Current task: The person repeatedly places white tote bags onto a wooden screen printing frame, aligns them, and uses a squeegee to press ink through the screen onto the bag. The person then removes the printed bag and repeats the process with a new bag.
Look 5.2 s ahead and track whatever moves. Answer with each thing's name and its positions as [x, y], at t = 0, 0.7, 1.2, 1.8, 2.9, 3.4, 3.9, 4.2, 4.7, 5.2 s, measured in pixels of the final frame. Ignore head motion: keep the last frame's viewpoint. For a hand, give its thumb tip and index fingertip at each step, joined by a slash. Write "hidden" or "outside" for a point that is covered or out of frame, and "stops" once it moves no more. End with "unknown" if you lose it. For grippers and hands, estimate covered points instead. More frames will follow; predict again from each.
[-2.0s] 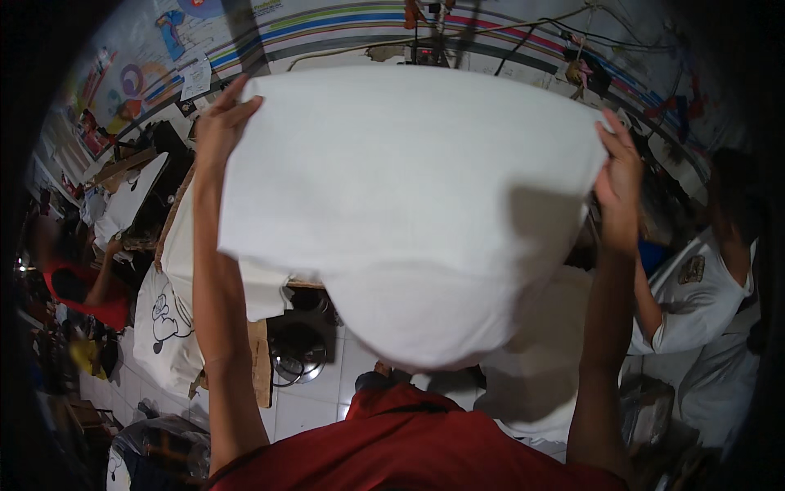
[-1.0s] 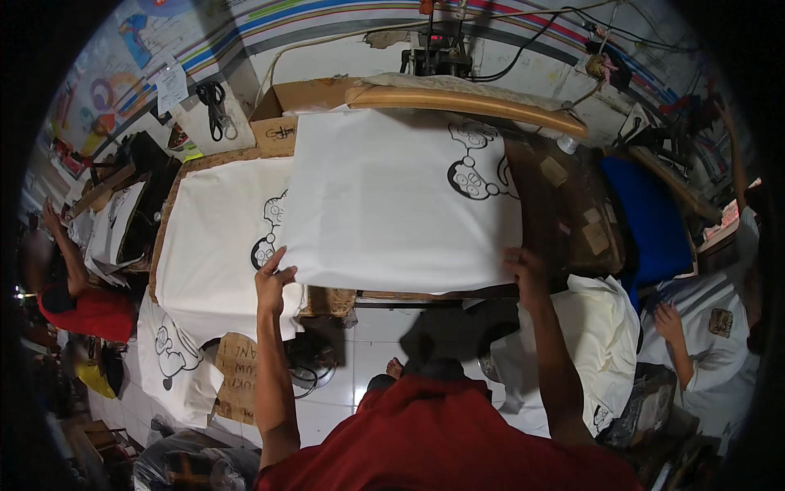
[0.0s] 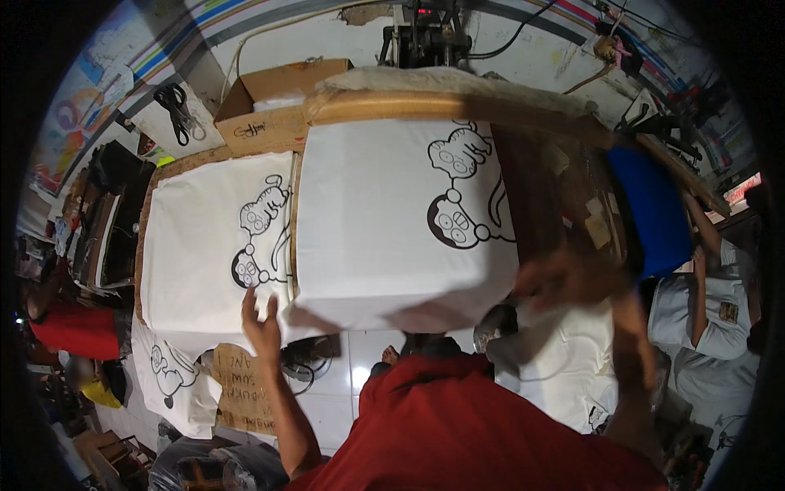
white cloth with cartoon print: [405, 223] [405, 223] [405, 223] [405, 223] [405, 223] [398, 225] [396, 223] [393, 220] [337, 266] [123, 331]
heat press lid with lever handle: [448, 101] [444, 146] [424, 168] [419, 167] [422, 164] [436, 133] [452, 96] stops
left hand: [276, 301]/[256, 287] [241, 245]/[221, 236] [519, 187]/[484, 136] [502, 191]/[476, 164] [473, 123]/[458, 96] [296, 273]/[306, 276] [327, 305]/[340, 298] [293, 310]/[303, 301] [172, 347]/[162, 338] [45, 309]/[40, 296]
right hand: [536, 306]/[519, 288] [527, 30]/outside [465, 213]/[448, 184] [471, 230]/[465, 208] [475, 158]/[471, 140] unknown

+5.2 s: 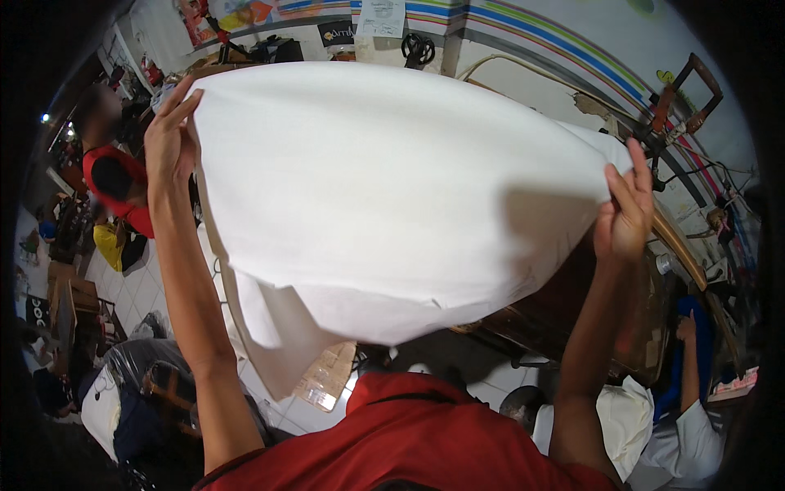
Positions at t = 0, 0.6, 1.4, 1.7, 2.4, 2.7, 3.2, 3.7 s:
white cloth with cartoon print: [392, 203] [362, 116] [362, 223] [367, 216] [376, 209] [377, 215] [375, 206] [364, 222]
left hand: [192, 92]/[190, 79] [230, 34]/[226, 27] [260, 225]/[256, 206] [260, 242]/[255, 224] [325, 142]/[319, 133] [346, 127]/[341, 122] [328, 107]/[325, 111] [367, 128]/[360, 112]
right hand: [610, 169]/[627, 140] [530, 85]/[563, 73] [421, 299]/[447, 276] [421, 316]/[440, 294] [471, 189]/[477, 184] [474, 191]/[477, 184] [481, 170]/[482, 168] [457, 174]/[468, 162]

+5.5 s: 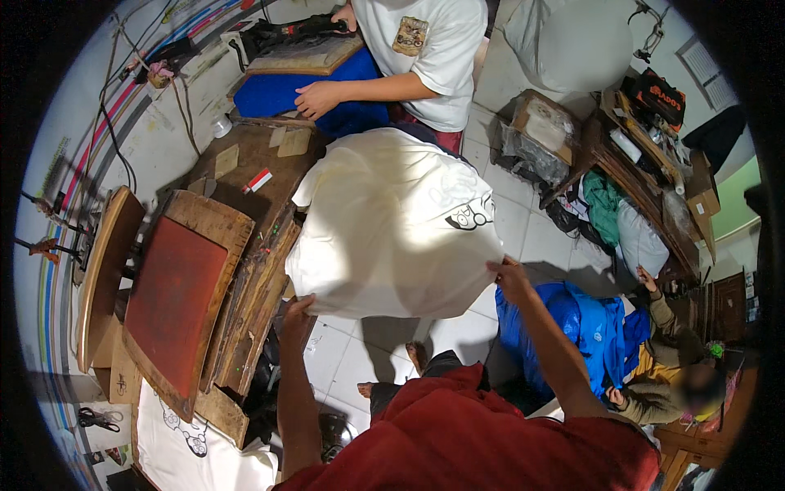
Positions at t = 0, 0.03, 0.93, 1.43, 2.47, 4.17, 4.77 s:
white cloth with cartoon print: [392, 227] [394, 222] [177, 319] [192, 334] [205, 316] [221, 360] [221, 360]
heat press lid with lever handle: [104, 276] [104, 276] [104, 276] [104, 276] [104, 276] [140, 288] [169, 290]
right hand: [485, 261]/[484, 257] [492, 252]/[490, 247] outside [95, 181]/[96, 159] [241, 289]/[236, 285] [44, 233]/[45, 230] [158, 308]/[148, 308]

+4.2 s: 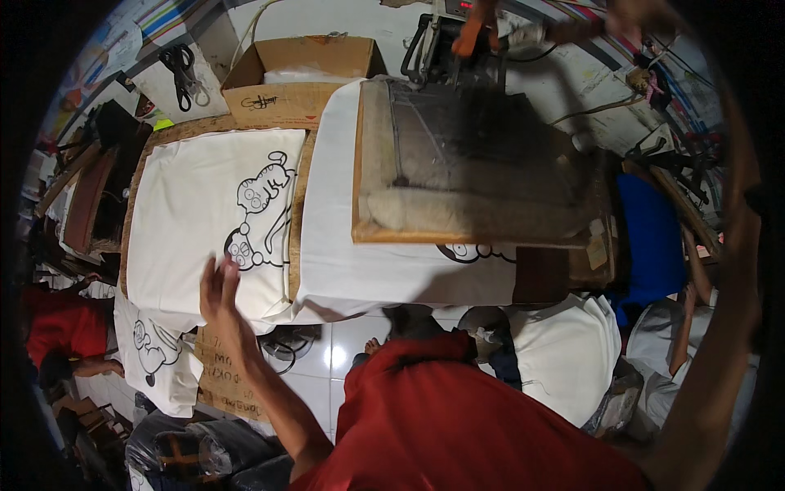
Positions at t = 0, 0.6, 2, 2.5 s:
heat press lid with lever handle: [472, 166] [442, 168] [439, 161] [445, 167]
left hand: [232, 271]/[215, 257] [547, 227]/[519, 169] [493, 213]/[495, 192] [504, 133]/[480, 102]
right hand: [622, 25]/[611, 16] [492, 252]/[477, 219] [483, 251]/[490, 235] [551, 133]/[551, 101]

